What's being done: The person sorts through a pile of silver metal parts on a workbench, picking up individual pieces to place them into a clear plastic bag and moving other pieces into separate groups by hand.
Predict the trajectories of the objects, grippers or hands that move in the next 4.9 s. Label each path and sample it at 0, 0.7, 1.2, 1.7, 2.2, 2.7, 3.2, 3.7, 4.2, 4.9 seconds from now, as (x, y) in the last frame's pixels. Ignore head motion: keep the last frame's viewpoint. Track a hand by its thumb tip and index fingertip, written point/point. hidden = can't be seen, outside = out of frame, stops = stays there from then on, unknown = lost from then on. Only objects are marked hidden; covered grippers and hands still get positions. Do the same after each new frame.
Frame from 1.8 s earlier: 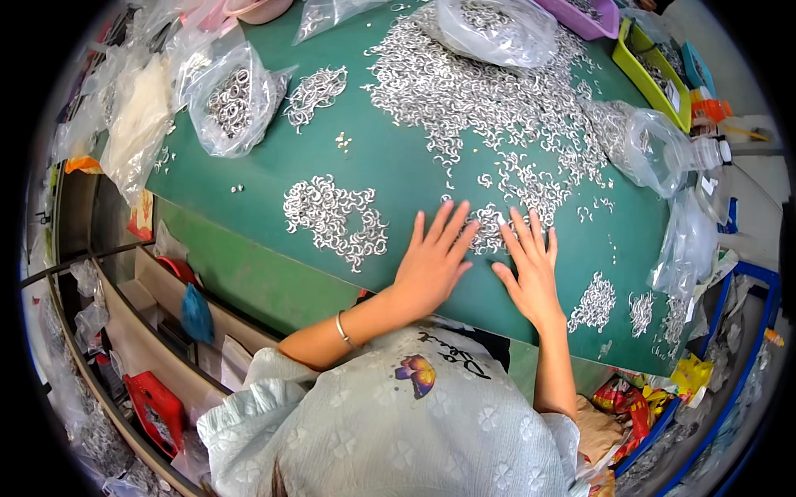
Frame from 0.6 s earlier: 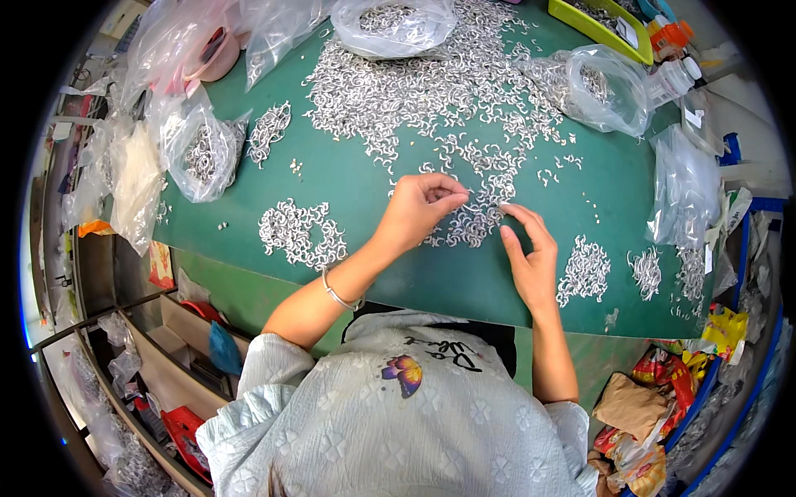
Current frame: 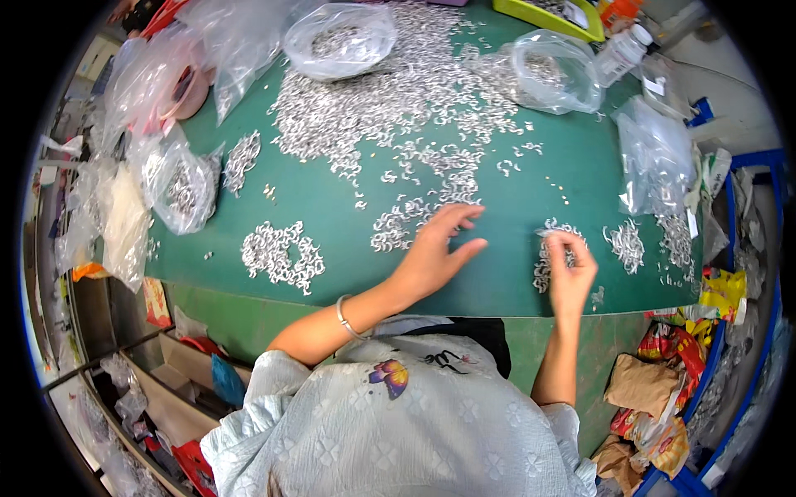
small curved silver metal piece: hidden hidden hidden hidden (439, 179) (422, 197) (484, 240) (633, 237) hidden hidden
batch of curved silver metal parts: (410, 220) (446, 202) (444, 208) (437, 215) (437, 215) (437, 215) (437, 215) (437, 215) (435, 213) (438, 205)
left hand: (474, 243)/(479, 216) (453, 192)/(456, 160) (428, 239)/(441, 212) (445, 176)/(452, 161) (434, 185)/(435, 173) (413, 204)/(423, 181) (483, 255)/(489, 215) (420, 183)/(418, 168) (435, 166)/(433, 133) (423, 278)/(435, 241)
right hand: (548, 239)/(548, 235) (524, 171)/(529, 144) (454, 223)/(453, 186) (468, 186)/(466, 153) (467, 216)/(470, 177) (447, 240)/(446, 207) (484, 248)/(483, 242) (629, 241)/(633, 235) (440, 158)/(444, 123) (459, 265)/(473, 223)

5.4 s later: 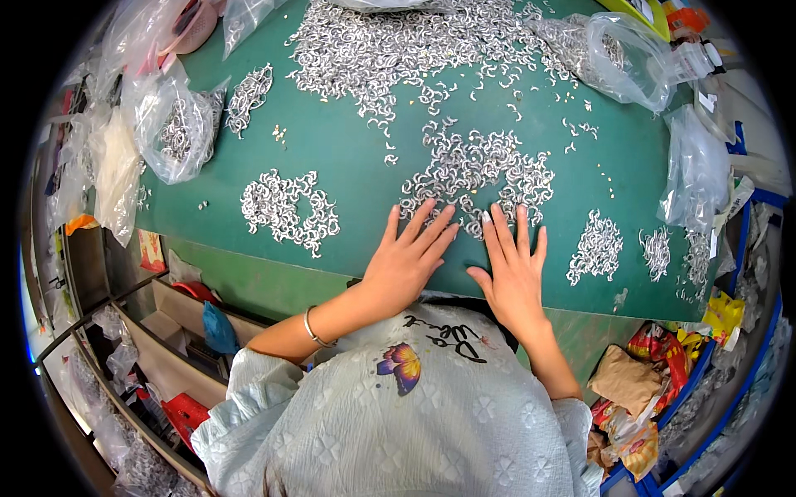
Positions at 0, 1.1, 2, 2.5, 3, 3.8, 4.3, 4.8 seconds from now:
left hand: (434, 261)/(454, 227) (447, 259)/(477, 233) (455, 252)/(484, 227) (455, 258)/(486, 233) (459, 260)/(481, 232) (481, 277)/(525, 254) (471, 254)/(496, 232) (461, 254)/(483, 236)
right hand: (470, 269)/(487, 222) (507, 251)/(533, 209) (511, 261)/(528, 227) (506, 283)/(528, 243) (507, 290)/(533, 248) (542, 267)/(575, 229) (521, 258)/(540, 223) (518, 289)/(540, 254)

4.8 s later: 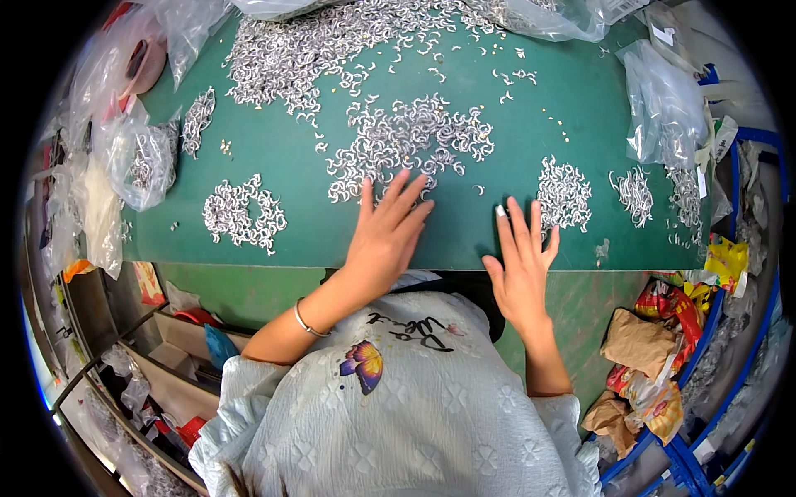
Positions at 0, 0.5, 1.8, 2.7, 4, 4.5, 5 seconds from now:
left hand: (413, 229)/(431, 206) (453, 226)/(469, 201) (401, 205)/(415, 171) (439, 258)/(469, 237) (433, 265)/(461, 247) (446, 258)/(468, 245) (449, 255)/(471, 238)
right hand: (484, 257)/(499, 215) (480, 268)/(498, 225) (437, 268)/(440, 212) (476, 236)/(476, 187) (486, 237)/(493, 185) (497, 242)/(507, 197) (504, 241)/(517, 197)

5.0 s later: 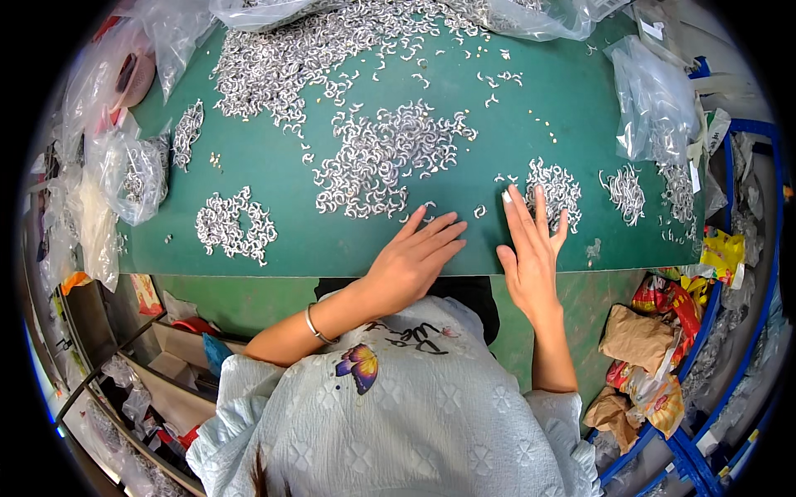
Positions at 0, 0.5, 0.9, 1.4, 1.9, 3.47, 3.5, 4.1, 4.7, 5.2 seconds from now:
left hand: (438, 261)/(460, 243) (445, 255)/(458, 233) (450, 236)/(450, 221) (447, 232)/(451, 223) (448, 221)/(454, 209) (403, 255)/(416, 228) (402, 254)/(415, 229) (389, 255)/(398, 225) (402, 258)/(417, 230) (417, 273)/(435, 246)
right hand: (493, 245)/(505, 200) (482, 239)/(480, 209) (469, 243)/(469, 215) (461, 241)/(465, 222) (462, 237)/(467, 230) (449, 262)/(460, 213) (447, 264)/(457, 215) (445, 267)/(454, 219) (457, 272)/(469, 223) (449, 259)/(447, 212)

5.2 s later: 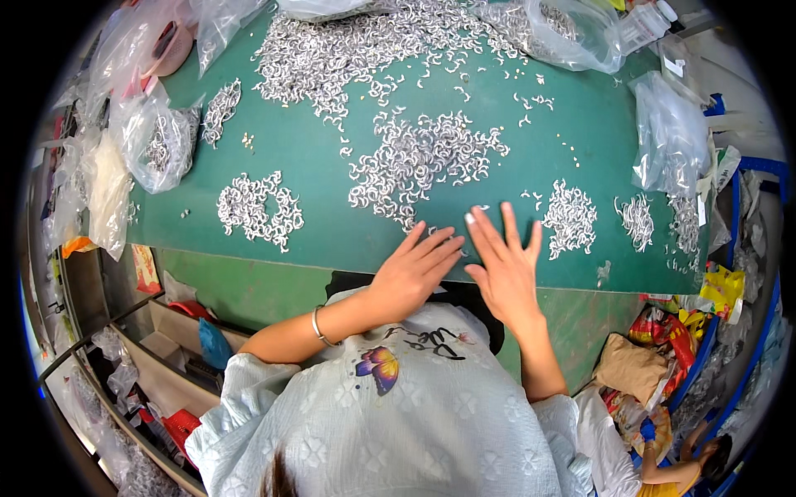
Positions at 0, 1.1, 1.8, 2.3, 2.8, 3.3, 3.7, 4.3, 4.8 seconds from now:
left hand: (436, 277)/(456, 252) (437, 252)/(457, 225) (432, 275)/(456, 255) (433, 264)/(454, 243) (438, 271)/(455, 249) (441, 267)/(451, 252) (459, 282)/(471, 261) (430, 258)/(436, 245) (444, 279)/(462, 258)
right hand: (468, 266)/(471, 221) (475, 276)/(477, 234) (490, 266)/(492, 221) (486, 286)/(502, 236) (470, 313)/(484, 263) (468, 300)/(478, 255) (468, 276)/(470, 228) (478, 275)/(492, 221) (487, 268)/(504, 217)

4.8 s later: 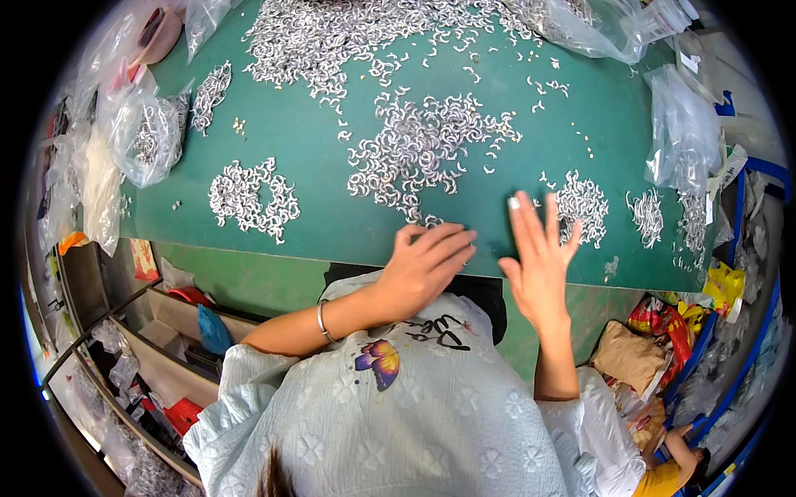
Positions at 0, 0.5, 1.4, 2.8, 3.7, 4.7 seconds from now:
left hand: (448, 270)/(468, 250) (443, 240)/(455, 221) (421, 230)/(445, 202) (401, 246)/(407, 227) (396, 252)/(397, 233) (398, 252)/(402, 236)
right hand: (493, 259)/(512, 207) (469, 229)/(480, 176) (472, 260)/(484, 204) (464, 290)/(471, 236) (426, 284)/(426, 235) (438, 290)/(438, 248)

